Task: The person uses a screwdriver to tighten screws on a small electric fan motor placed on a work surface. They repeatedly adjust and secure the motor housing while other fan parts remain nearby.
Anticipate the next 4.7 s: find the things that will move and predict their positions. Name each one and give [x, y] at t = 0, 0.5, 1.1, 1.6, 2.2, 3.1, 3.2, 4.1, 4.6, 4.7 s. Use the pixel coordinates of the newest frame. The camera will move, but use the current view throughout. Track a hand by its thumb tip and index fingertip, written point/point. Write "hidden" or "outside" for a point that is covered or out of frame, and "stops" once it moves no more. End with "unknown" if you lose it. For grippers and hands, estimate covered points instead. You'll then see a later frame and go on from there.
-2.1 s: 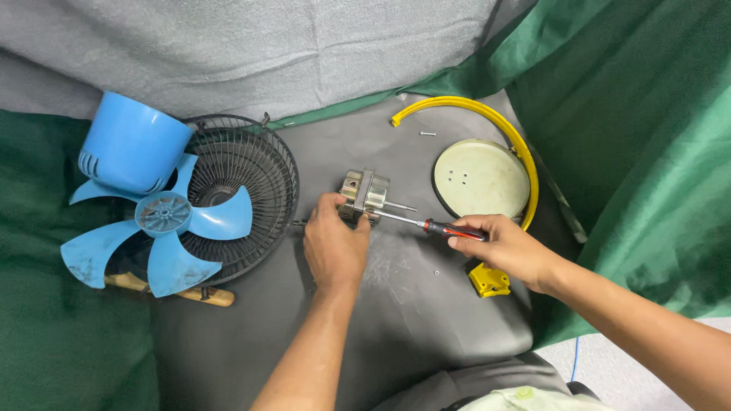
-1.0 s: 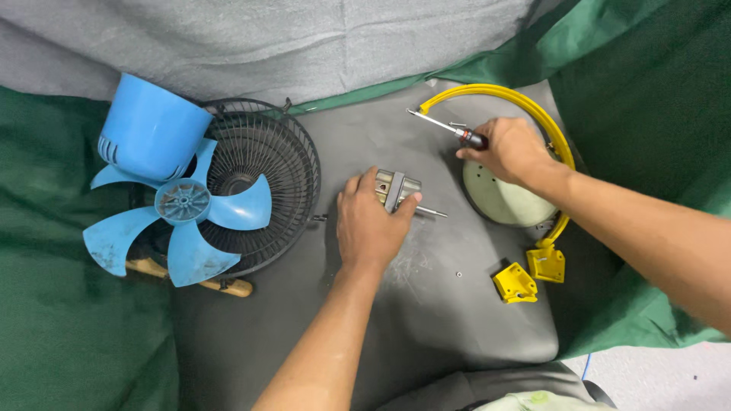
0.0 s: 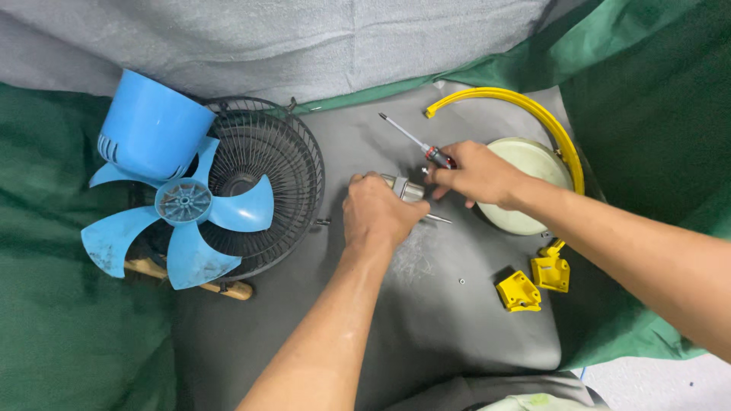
small metal fan motor: [401, 192] [400, 195] [411, 209] stops
screwdriver with red and black handle: [425, 148] [436, 157] [444, 201] [472, 222] [459, 230] [459, 230] [459, 225] [463, 210] [430, 212] [427, 214]
small silver screw: [425, 171] [428, 196] [433, 232] [434, 257] [431, 252] [430, 246] [432, 247] [436, 227] hidden hidden
left hand: [426, 205]/[383, 190] [423, 221]/[380, 192] [422, 240]/[395, 210] [422, 252]/[417, 242] [420, 245]/[415, 238] [419, 240]/[416, 235] [419, 238]/[416, 233] [397, 226]/[398, 216] [387, 223]/[386, 218] [387, 223]/[385, 218]
right hand: [434, 178]/[432, 177] [432, 188]/[428, 191] [440, 238]/[436, 234] [438, 239]/[445, 259] [432, 253]/[435, 260] [429, 247]/[431, 256] [428, 253]/[431, 252] [435, 236]/[437, 234] [428, 234]/[430, 227] [425, 233]/[429, 226]

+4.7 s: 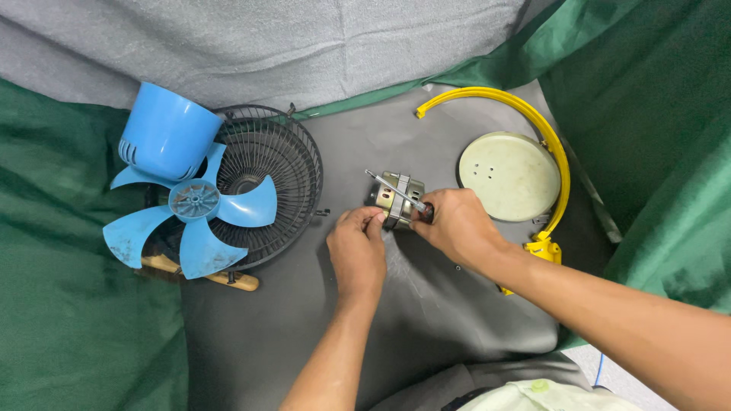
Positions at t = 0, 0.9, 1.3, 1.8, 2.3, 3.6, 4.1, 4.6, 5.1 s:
small metal fan motor: [399, 200] [401, 199] [401, 197] [401, 196] [401, 195] [389, 187] stops
screwdriver with red and black handle: [418, 204] [419, 210] [419, 212] [425, 213] [434, 211] [454, 228] stops
left hand: [380, 215]/[378, 211] [376, 211]/[374, 209] [377, 210]/[373, 208] [382, 212]/[380, 208] [402, 220]/[387, 210] [384, 198]/[370, 193] stops
right hand: [417, 222]/[421, 216] [413, 226]/[413, 214] [412, 229]/[409, 213] [417, 231]/[411, 213] [423, 229]/[418, 219] [469, 249]/[460, 228] [463, 246]/[453, 225] [463, 244]/[450, 220] [459, 233]/[461, 222]

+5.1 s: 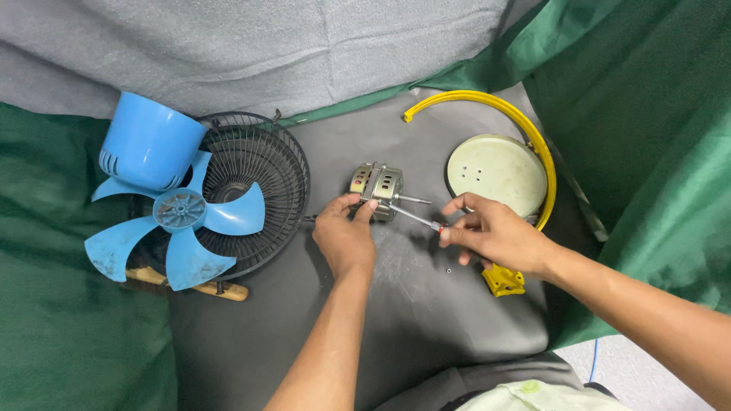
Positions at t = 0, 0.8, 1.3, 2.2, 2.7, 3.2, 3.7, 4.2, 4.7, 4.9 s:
left hand: [373, 204]/[356, 197] [377, 209]/[361, 198] [384, 215]/[369, 199] stops
right hand: [444, 233]/[446, 223] [448, 231]/[449, 241] [453, 241]/[453, 250] [459, 238]/[450, 245] [456, 249]/[458, 231] [453, 255]/[461, 241] [454, 243]/[458, 246] [458, 251]/[468, 241] stops

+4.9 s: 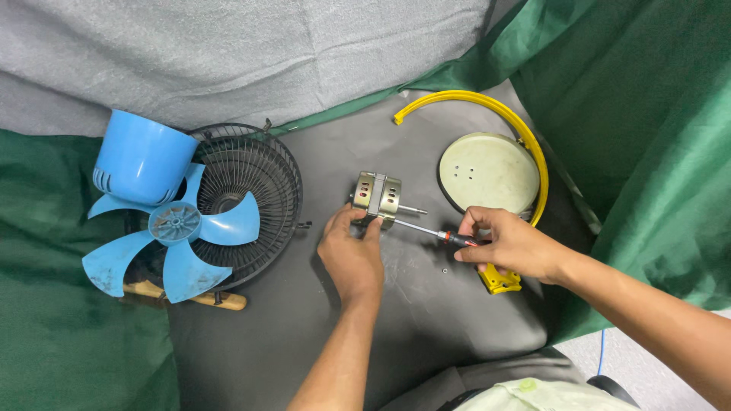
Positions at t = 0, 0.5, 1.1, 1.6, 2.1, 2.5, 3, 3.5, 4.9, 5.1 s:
small metal fan motor: [377, 198] [377, 198] [375, 197] [370, 191] stops
screwdriver with red and black handle: [442, 235] [443, 233] [442, 233] [437, 227] [432, 229] [431, 230] [429, 227] [428, 229] [431, 222] [435, 226]
right hand: [458, 262]/[467, 249] [458, 259]/[466, 246] [455, 257]/[463, 246] [450, 250]/[458, 240] [447, 251]/[453, 240] [444, 254]/[452, 243] [442, 248]/[449, 241] [442, 249]/[449, 242] [449, 241]/[458, 230] [451, 227]/[457, 245]

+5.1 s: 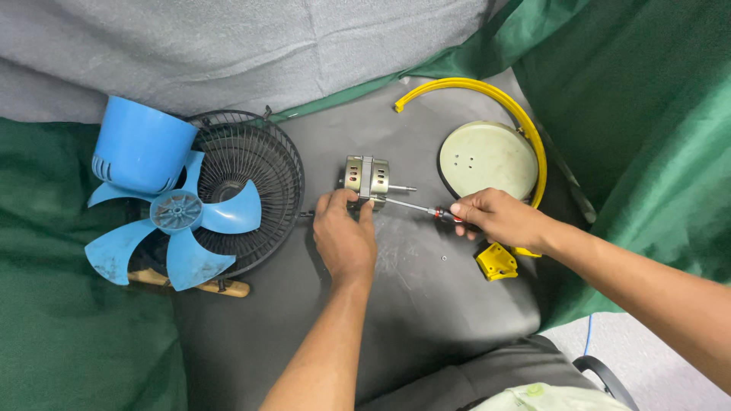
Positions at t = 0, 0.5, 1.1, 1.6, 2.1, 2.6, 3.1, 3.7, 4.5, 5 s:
left hand: [369, 206]/[354, 197] [368, 210]/[350, 198] [367, 208]/[352, 198] [365, 208]/[351, 201] [364, 207]/[349, 201] [364, 207]/[349, 201] [365, 208]/[348, 202] [365, 208]/[350, 200] [369, 206]/[349, 198] [348, 200]/[346, 196]
right hand: [452, 213]/[457, 232] [449, 235]/[451, 227] [443, 234]/[447, 216] [449, 222]/[451, 224] [447, 214]/[452, 231] [452, 213]/[454, 230] [450, 226]/[461, 218] [445, 205]/[446, 227] [451, 224]/[449, 223] [454, 223]/[458, 217]

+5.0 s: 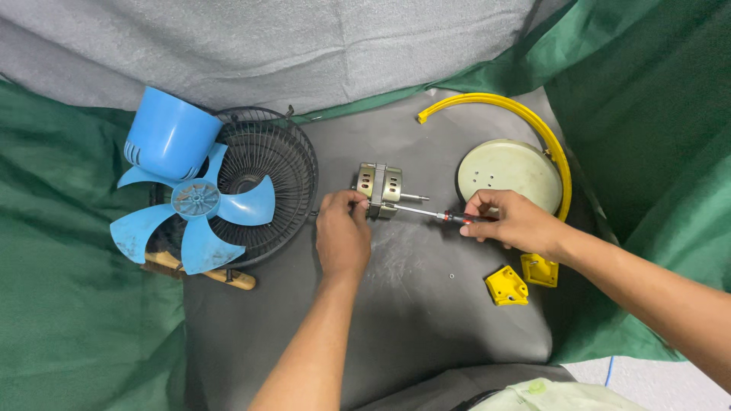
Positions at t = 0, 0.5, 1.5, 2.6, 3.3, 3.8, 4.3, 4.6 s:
right hand: [468, 234]/[473, 229] [467, 223]/[472, 233] [467, 236]/[478, 228] [473, 219]/[473, 237] [465, 223]/[464, 237] [471, 232]/[470, 233] stops

